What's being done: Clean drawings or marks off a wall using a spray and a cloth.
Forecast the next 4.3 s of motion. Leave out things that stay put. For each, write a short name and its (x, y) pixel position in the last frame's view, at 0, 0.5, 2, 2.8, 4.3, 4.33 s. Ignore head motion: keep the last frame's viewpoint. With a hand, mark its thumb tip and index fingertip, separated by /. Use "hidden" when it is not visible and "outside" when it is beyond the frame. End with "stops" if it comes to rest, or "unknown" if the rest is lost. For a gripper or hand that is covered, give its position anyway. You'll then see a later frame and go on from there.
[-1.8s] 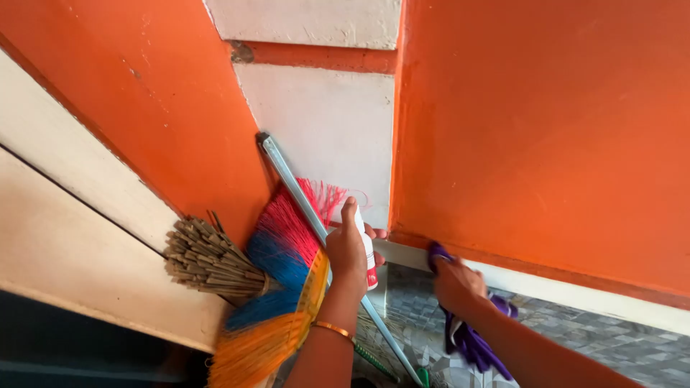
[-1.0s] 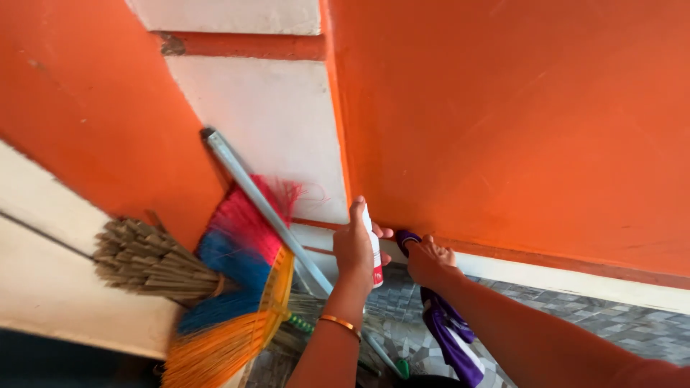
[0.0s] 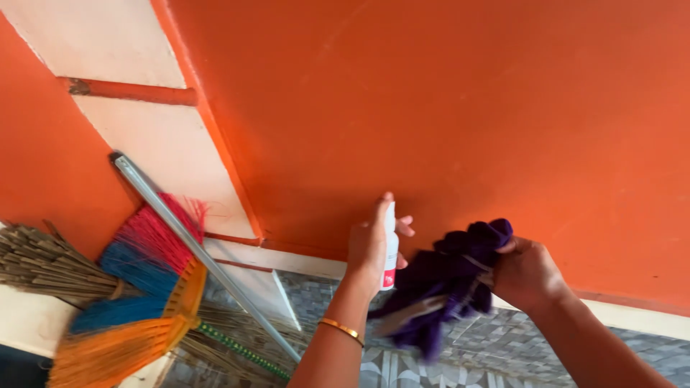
small white spray bottle with red label: (389, 246) (428, 246) (420, 282) (457, 272) (483, 285) (483, 283)
purple cloth: (442, 286) (469, 274) (473, 341) (531, 354) (513, 373) (515, 373)
left hand: (386, 195)/(405, 237) (431, 189)/(441, 229) (399, 223)/(423, 272) (441, 231)/(459, 267) (481, 247)/(486, 285) (482, 247)/(487, 286)
right hand: (504, 247)/(477, 233) (523, 207)/(501, 201) (528, 287)/(500, 296) (554, 307)/(537, 320) (542, 343)/(531, 357) (544, 343)/(533, 357)

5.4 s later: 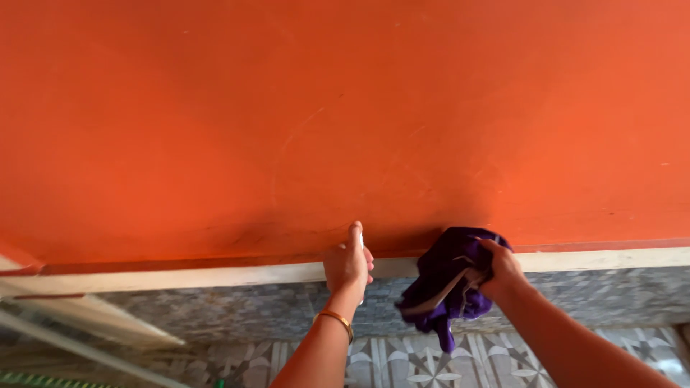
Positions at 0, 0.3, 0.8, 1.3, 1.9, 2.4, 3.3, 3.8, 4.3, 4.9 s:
small white spray bottle with red label: (362, 262) (347, 261) (323, 261) (322, 282) (342, 272) (287, 285) (297, 281) (313, 277) (279, 286) (229, 298)
purple cloth: (451, 280) (462, 280) (471, 260) (471, 279) (523, 274) (434, 267) (345, 289) (460, 278) (436, 275) (278, 287)
left hand: (354, 221)/(368, 263) (339, 215)/(352, 259) (319, 214)/(330, 257) (313, 238)/(328, 278) (328, 230)/(346, 264) (263, 245)/(291, 276) (272, 242)/(301, 269) (290, 240)/(317, 268) (251, 252)/(283, 277) (196, 262)/(233, 287)
right hand: (481, 239)/(471, 241) (506, 235)/(497, 234) (530, 223)/(509, 216) (511, 233)/(499, 231) (503, 222)/(513, 218) (383, 247)/(381, 228) (335, 270)/(321, 250) (469, 251)/(461, 227) (405, 252)/(398, 233) (244, 275)/(221, 248)

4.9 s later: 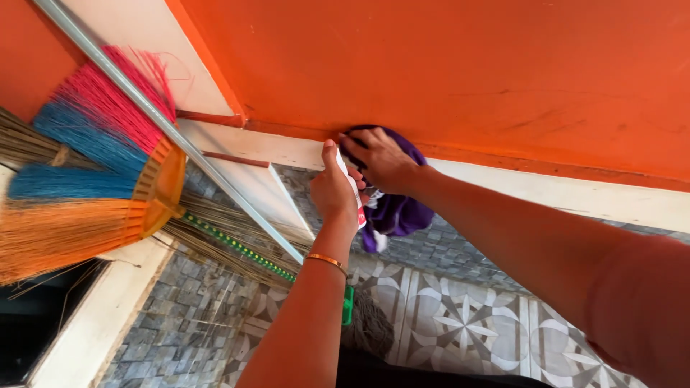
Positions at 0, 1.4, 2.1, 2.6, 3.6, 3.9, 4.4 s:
small white spray bottle with red label: (351, 189) (469, 209) (612, 233) (631, 216) (648, 249) (633, 244) (610, 225)
purple cloth: (394, 194) (609, 259) (615, 286) (649, 297) outside (676, 305) (687, 331)
left hand: (325, 140)/(357, 179) (460, 151)/(476, 198) (667, 173)/(622, 234) outside/(648, 216) (659, 176)/(661, 229) (622, 174)/(638, 231) (598, 165)/(612, 218)
right hand: (359, 173)/(342, 137) (665, 226)/(662, 202) outside outside outside outside outside

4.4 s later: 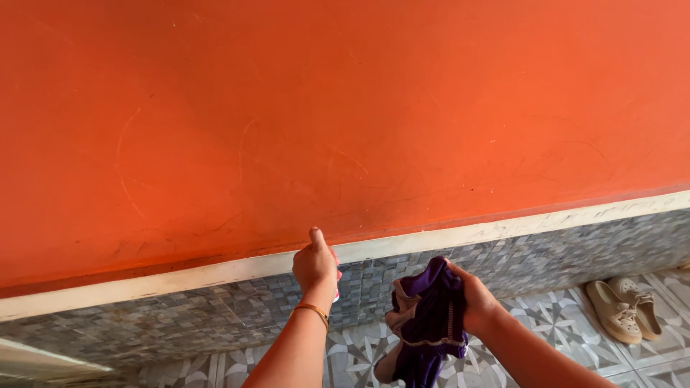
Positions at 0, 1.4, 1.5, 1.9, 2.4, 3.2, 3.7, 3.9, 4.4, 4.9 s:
small white spray bottle with red label: (333, 267) (330, 273) (329, 273) (337, 266) (343, 271) (347, 278) (334, 275) (334, 271) (332, 275) (289, 289)
purple cloth: (428, 320) (421, 318) (420, 318) (423, 319) (426, 320) (426, 322) (446, 265) (464, 269) (449, 266) (368, 281)
left hand: (310, 227)/(334, 261) (313, 232)/(333, 268) (312, 230)/(333, 268) (324, 221)/(341, 264) (332, 228)/(346, 266) (340, 234)/(352, 272) (315, 230)/(335, 265) (312, 226)/(333, 260) (308, 232)/(330, 263) (262, 247)/(289, 278)
right hand: (447, 262)/(430, 273) (441, 263)/(427, 272) (441, 263)/(426, 271) (442, 265)/(427, 274) (442, 266)/(429, 276) (438, 266)/(427, 276) (455, 239)/(461, 230) (444, 238)/(444, 227) (414, 252)/(409, 242) (336, 262)/(328, 251)

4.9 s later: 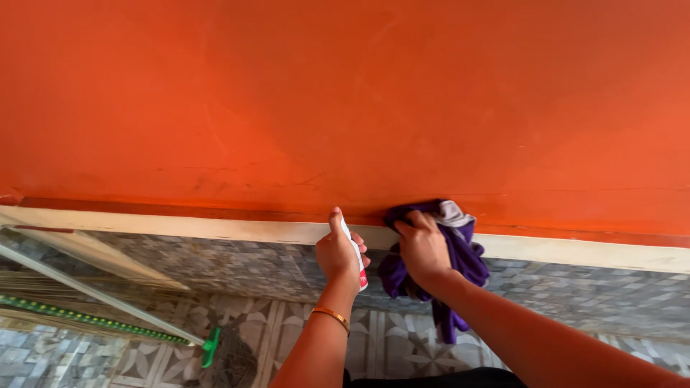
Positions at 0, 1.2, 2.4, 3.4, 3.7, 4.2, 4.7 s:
small white spray bottle with red label: (355, 253) (386, 253) (355, 274) (313, 272) (329, 264) (368, 266) (403, 270)
purple cloth: (437, 262) (497, 275) (474, 270) (369, 264) (396, 271) (452, 280) (497, 291)
left hand: (333, 207)/(356, 243) (362, 211)/(388, 246) (322, 234)/(354, 263) (277, 237)/(313, 260) (295, 226)/(329, 255) (334, 222)/(366, 251) (371, 222)/(400, 256)
right hand: (405, 236)/(397, 223) (477, 263)/(465, 244) (436, 256)/(428, 238) (337, 252)/(327, 237) (378, 259)/(371, 247) (441, 265)/(426, 249) (490, 277)/(469, 257)

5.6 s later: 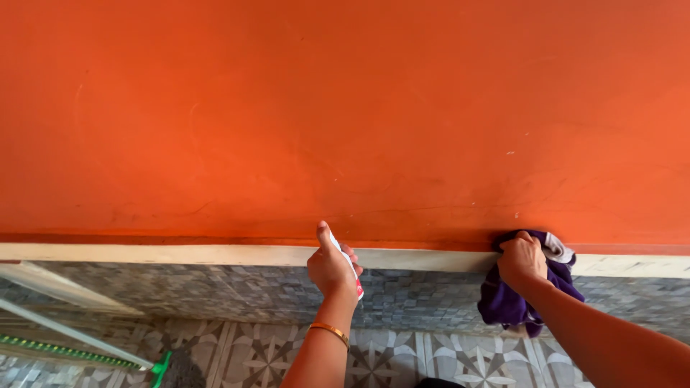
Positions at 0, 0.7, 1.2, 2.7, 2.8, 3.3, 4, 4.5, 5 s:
small white spray bottle with red label: (347, 264) (325, 268) (294, 272) (276, 264) (290, 259) (365, 250) (361, 249) (381, 258) (377, 278)
purple cloth: (525, 286) (433, 274) (380, 269) (345, 271) (373, 271) (469, 286) (409, 270) (419, 285) (421, 333)
left hand: (318, 220)/(347, 252) (294, 228)/(325, 257) (261, 235)/(295, 264) (243, 226)/(276, 254) (257, 220)/(289, 249) (346, 201)/(367, 240) (355, 195)/(371, 238) (383, 199)/(387, 248) (372, 221)/(384, 267)
right hand: (504, 256)/(499, 248) (423, 251)/(416, 243) (361, 249)/(354, 242) (338, 253)/(328, 242) (369, 254)/(356, 243) (502, 257)/(502, 247) (436, 220)/(412, 218) (443, 236)/(432, 228) (428, 271)/(416, 282)

